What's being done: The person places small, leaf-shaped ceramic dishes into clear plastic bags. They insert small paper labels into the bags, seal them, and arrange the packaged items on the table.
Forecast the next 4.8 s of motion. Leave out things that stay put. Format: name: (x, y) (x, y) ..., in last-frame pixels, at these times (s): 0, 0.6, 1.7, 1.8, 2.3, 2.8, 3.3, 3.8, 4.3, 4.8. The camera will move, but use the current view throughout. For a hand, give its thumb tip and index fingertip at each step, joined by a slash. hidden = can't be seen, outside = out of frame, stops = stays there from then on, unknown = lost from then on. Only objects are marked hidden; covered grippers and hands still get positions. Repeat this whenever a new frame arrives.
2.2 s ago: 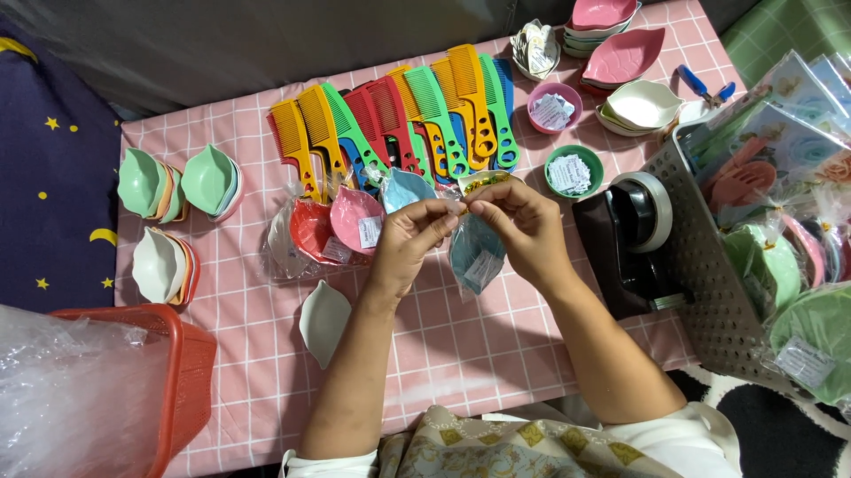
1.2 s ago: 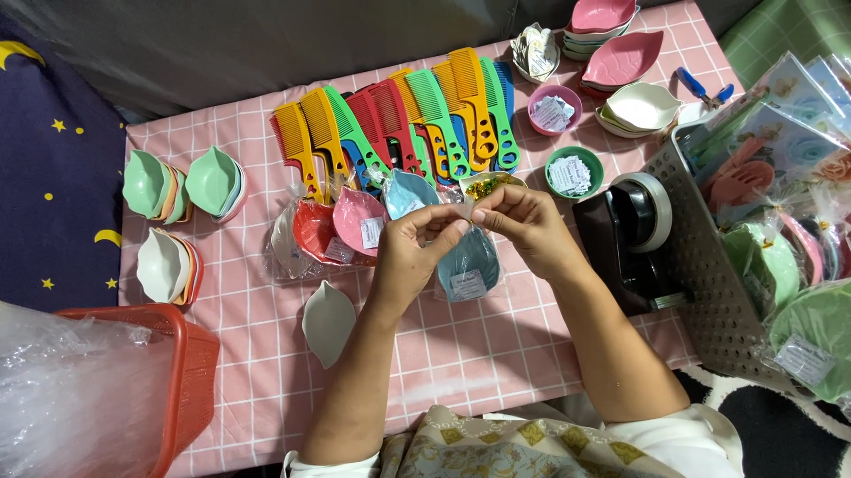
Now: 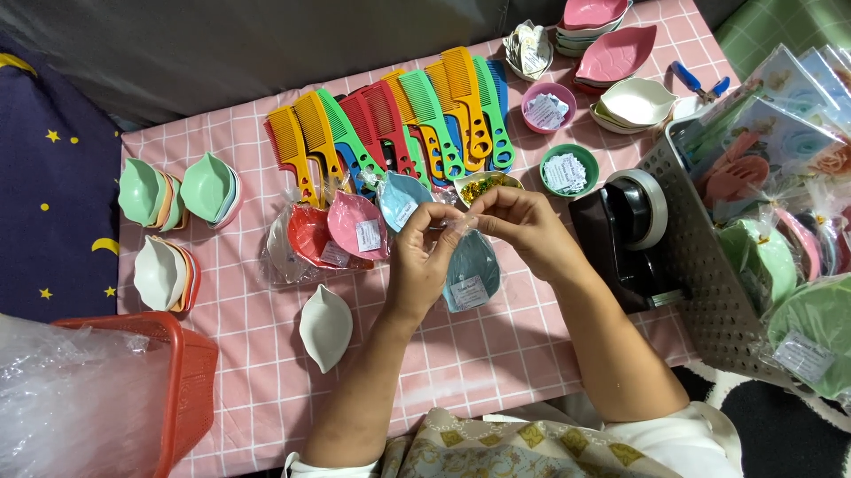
blue leaf dish in clear bag: (471, 272) (473, 270) (478, 264) (476, 267) (463, 261) (468, 258) (471, 266) (478, 263) (454, 250) (460, 242)
left hand: (462, 222)/(463, 216) (446, 212)/(446, 210) (452, 215)/(455, 211) (452, 214)/(455, 213) (448, 210)/(442, 208) (471, 218)/(462, 204) (474, 219)/(473, 216) (480, 222)/(479, 222) (435, 205)/(436, 208) (451, 214)/(443, 212)
right hand: (463, 224)/(464, 214) (453, 225)/(452, 217) (449, 232)/(456, 225) (451, 233)/(457, 226) (447, 218)/(443, 215) (463, 201)/(461, 200) (468, 202)/(468, 200) (467, 204)/(468, 198) (446, 221)/(447, 214) (465, 203)/(464, 210)

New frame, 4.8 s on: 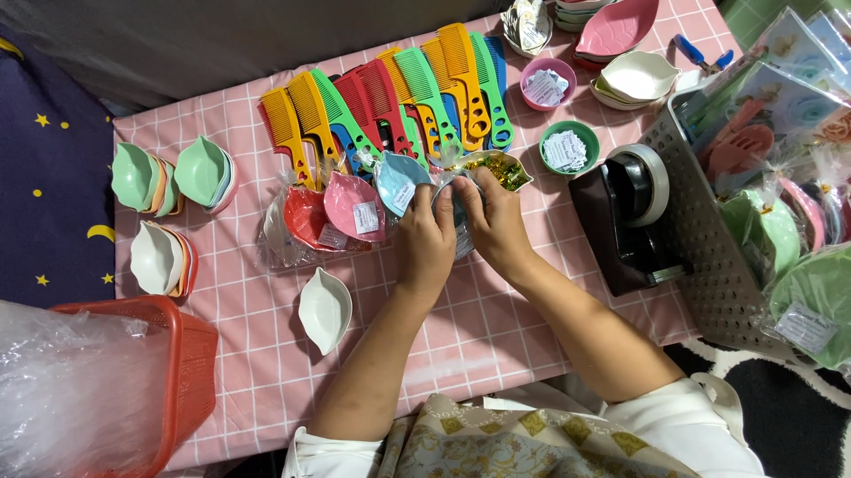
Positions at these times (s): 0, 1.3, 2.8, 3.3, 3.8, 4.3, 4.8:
blue leaf dish in clear bag: (457, 223) (433, 188) (259, 231) (255, 244) stops
left hand: (447, 193)/(439, 191) (401, 206)/(393, 176) (255, 243)/(231, 227) (132, 418)/(67, 444) (121, 430)/(104, 433) (54, 447)/(52, 448) (13, 474)/(33, 450)
right hand: (461, 182)/(461, 190) (566, 145)/(507, 138) (502, 150)/(475, 156) (494, 154)/(472, 164) (495, 155)/(475, 166) (485, 162)/(475, 172) (369, 330)/(358, 297)

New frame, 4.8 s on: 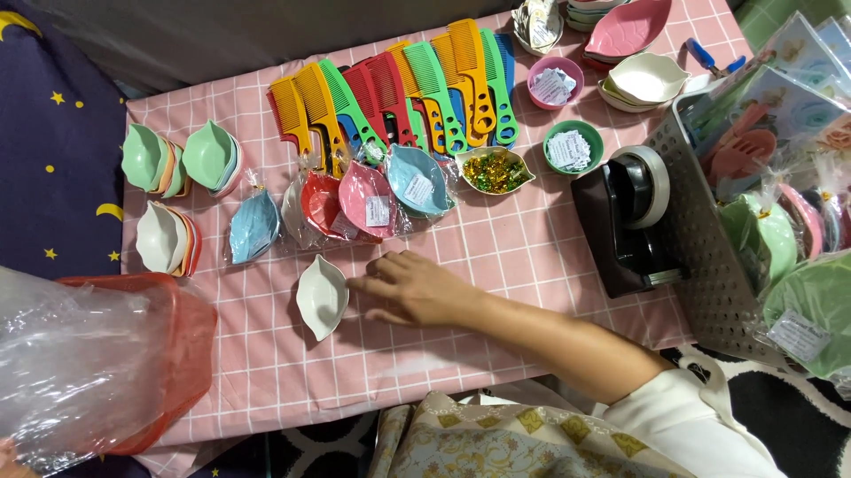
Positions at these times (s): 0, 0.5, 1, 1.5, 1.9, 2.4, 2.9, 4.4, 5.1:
white leaf dish: (322, 296) (378, 303) (429, 198) (485, 152) (457, 206) (464, 215) (460, 216) (436, 231) (445, 241)
clear plastic bag: (100, 365) (215, 322) (362, 259) (452, 259) (446, 255) (464, 255) (464, 264) (434, 256) (438, 260)
left hand: (13, 437)/(34, 416) (144, 350)/(149, 338) (314, 264)/(324, 256) (436, 247)/(443, 244) (435, 219)/(435, 216) (457, 219)/(458, 213) (450, 234)/(450, 241) (418, 239)/(424, 210) (414, 217)/(436, 199)
right hand: (364, 318)/(355, 285) (377, 286)/(383, 278) (450, 200)/(451, 155) (523, 140)/(531, 104) (468, 166)/(464, 156) (468, 172)/(466, 179) (470, 169)/(461, 162) (581, 135)/(576, 129) (492, 151)/(480, 119)

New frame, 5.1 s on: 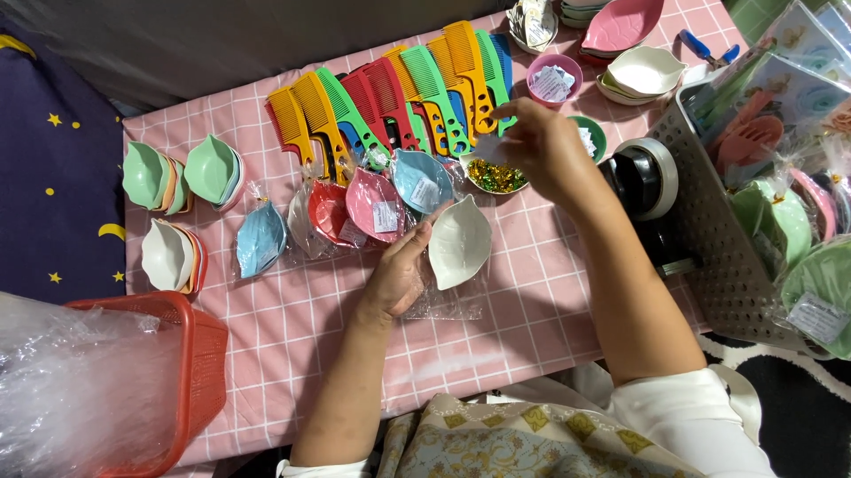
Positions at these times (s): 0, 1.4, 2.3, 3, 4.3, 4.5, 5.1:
white leaf dish: (459, 243) (455, 249) (490, 162) (480, 169) (495, 178) (489, 165) (480, 168)
clear plastic bag: (452, 263) (451, 258) (488, 152) (477, 156) (492, 170) (486, 158) (477, 161)
small white paper label: (489, 147) (453, 256) (496, 183) (476, 185) (495, 195) (491, 176) (481, 181)
left hand: (426, 221)/(446, 201) (413, 209)/(431, 174) (432, 113)/(434, 98) (438, 115)/(434, 118) (466, 138)/(466, 134) (447, 129)/(447, 129) (439, 121)/(439, 130)
right hand: (500, 151)/(487, 120) (439, 190)/(437, 177) (519, 93)/(530, 99) (470, 116)/(493, 107) (470, 115)/(475, 88) (471, 109)/(489, 43) (448, 125)/(447, 110)

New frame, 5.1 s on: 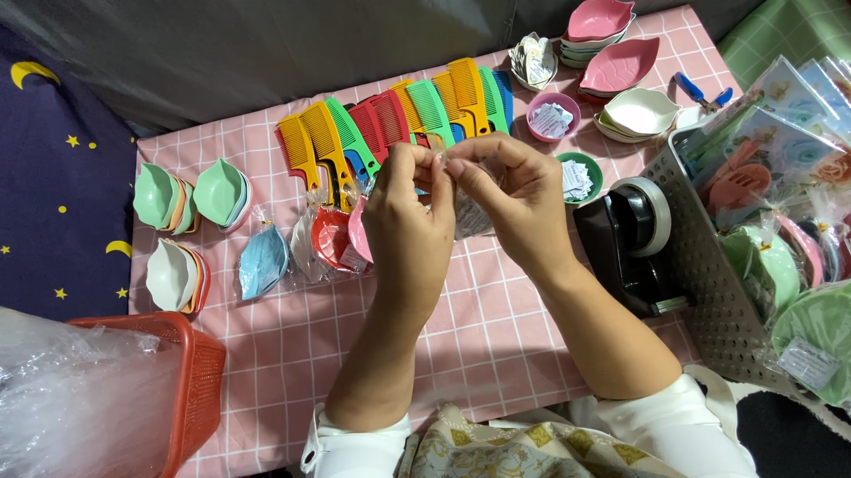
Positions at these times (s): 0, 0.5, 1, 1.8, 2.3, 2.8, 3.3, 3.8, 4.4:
left hand: (436, 160)/(435, 169) (447, 169)/(446, 178) (446, 149)/(448, 170) (455, 166)/(455, 165) (434, 152)/(437, 162) (450, 164)/(450, 162) (461, 165)/(455, 163) (446, 163)/(442, 171) (449, 168)/(453, 164)
right hand: (444, 165)/(443, 151) (466, 145)/(462, 154) (461, 154)/(452, 159) (468, 146)/(461, 129) (451, 165)/(448, 164) (457, 162)/(452, 158) (471, 155)/(446, 158) (467, 163)/(455, 157) (472, 159)/(460, 154)

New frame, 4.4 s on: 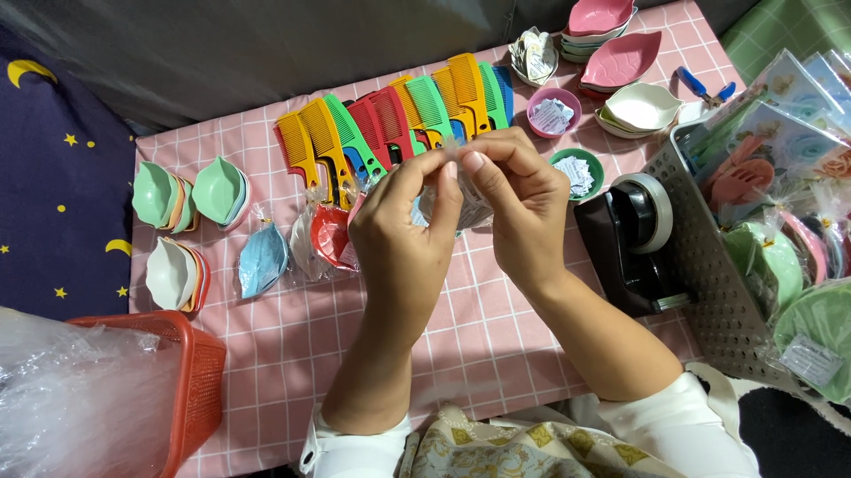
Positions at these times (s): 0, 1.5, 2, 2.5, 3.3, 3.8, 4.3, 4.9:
white leaf dish: (469, 203) (465, 232) (441, 253) (443, 276) (448, 290) hidden hidden (465, 297)
clear plastic bag: (468, 199) (465, 232) (439, 253) (442, 277) (446, 293) (477, 252) (468, 252) (468, 289)
small white paper label: hidden hidden (450, 275) (449, 293) (446, 308) hidden hidden hidden
gold twist tie: hidden hidden hidden hidden (480, 206) (483, 235) (486, 242) (490, 269)
left hand: (447, 164)/(451, 160) (483, 188)/(494, 150) (415, 190)/(443, 193) (417, 220)/(440, 223) (443, 237)/(462, 245) (473, 258)/(479, 258) (466, 258)/(484, 265) (473, 270)/(485, 283)
right hand: (470, 155)/(459, 150) (479, 162)/(485, 164) (484, 182)/(478, 182) (486, 187)/(487, 182) (485, 207)/(470, 192) (483, 231)/(476, 210) (493, 220)/(472, 213) (502, 267)/(492, 270)

